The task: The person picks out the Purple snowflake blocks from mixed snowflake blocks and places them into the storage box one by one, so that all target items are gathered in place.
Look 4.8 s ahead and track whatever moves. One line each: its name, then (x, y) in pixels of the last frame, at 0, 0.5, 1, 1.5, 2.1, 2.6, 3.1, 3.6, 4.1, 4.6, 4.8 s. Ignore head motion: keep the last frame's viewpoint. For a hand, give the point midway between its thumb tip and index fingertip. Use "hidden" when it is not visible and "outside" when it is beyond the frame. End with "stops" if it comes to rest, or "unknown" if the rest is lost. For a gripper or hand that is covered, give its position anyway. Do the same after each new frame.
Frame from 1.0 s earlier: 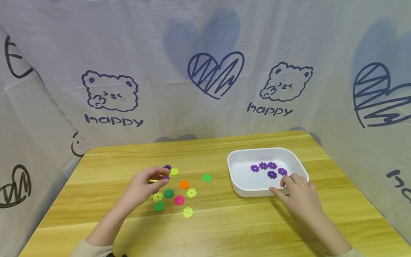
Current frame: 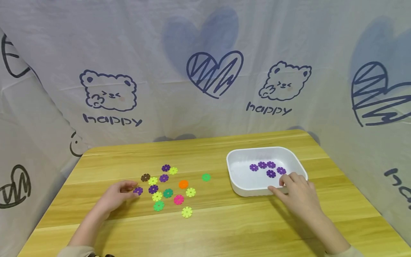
purple snowflake block: (138, 191) (138, 192) (138, 192) (136, 191) (153, 179) (184, 168) (219, 165) (243, 161) (259, 166) (259, 171) (260, 174)
left hand: (141, 187) (141, 189) (140, 190) (139, 188) (156, 174) (184, 164) (217, 160) (240, 155) (256, 158) (255, 165) (255, 166)

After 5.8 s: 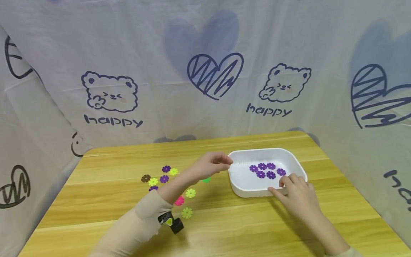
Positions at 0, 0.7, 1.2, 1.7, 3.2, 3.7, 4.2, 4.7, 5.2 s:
dark purple snowflake block: (153, 188) (153, 188) (153, 188) (154, 190) (153, 189) (159, 184) (177, 177) (203, 170) (224, 162)
left hand: (228, 163) (177, 173) (157, 178) (156, 184) (156, 187) (161, 179) (178, 173) (203, 166) (224, 158)

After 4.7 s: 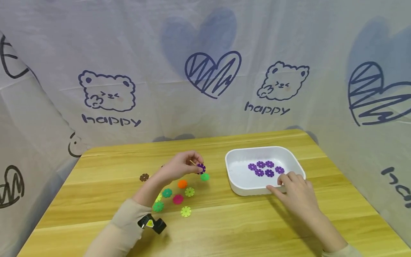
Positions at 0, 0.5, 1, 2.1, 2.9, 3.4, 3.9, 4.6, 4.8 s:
dark purple snowflake block: (201, 168) (223, 161) (243, 161) (248, 169) stops
left hand: (202, 165) (223, 157) (241, 157) (244, 161) (221, 159) (187, 165) (166, 170) (166, 175) (167, 176)

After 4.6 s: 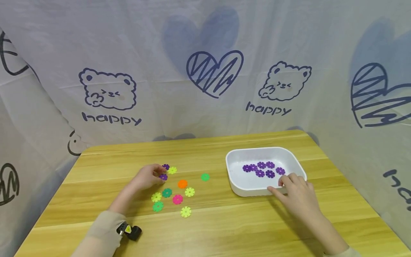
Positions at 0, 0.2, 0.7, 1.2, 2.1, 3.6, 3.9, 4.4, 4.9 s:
purple snowflake block: (163, 177) (164, 177) (164, 177) (166, 174) (208, 164) (255, 174) (251, 175) stops
left hand: (167, 174) (167, 175) (166, 176) (169, 172) (207, 162) (250, 169) (247, 168) (246, 163) (218, 162)

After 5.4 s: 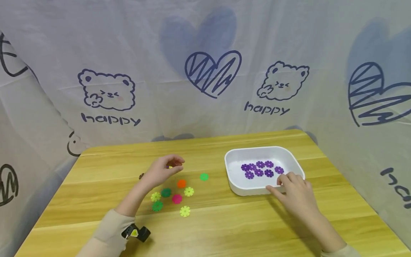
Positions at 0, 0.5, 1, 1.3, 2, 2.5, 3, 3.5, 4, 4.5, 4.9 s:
dark purple snowflake block: (164, 167) (164, 167) (164, 167) (164, 167) (163, 167) (177, 164) (200, 162) (226, 164) (239, 160) (244, 175) (240, 176)
left hand: (184, 163) (169, 160) (167, 165) (167, 167) (164, 165) (178, 162) (201, 161) (226, 159) (237, 154) (243, 169) (245, 164)

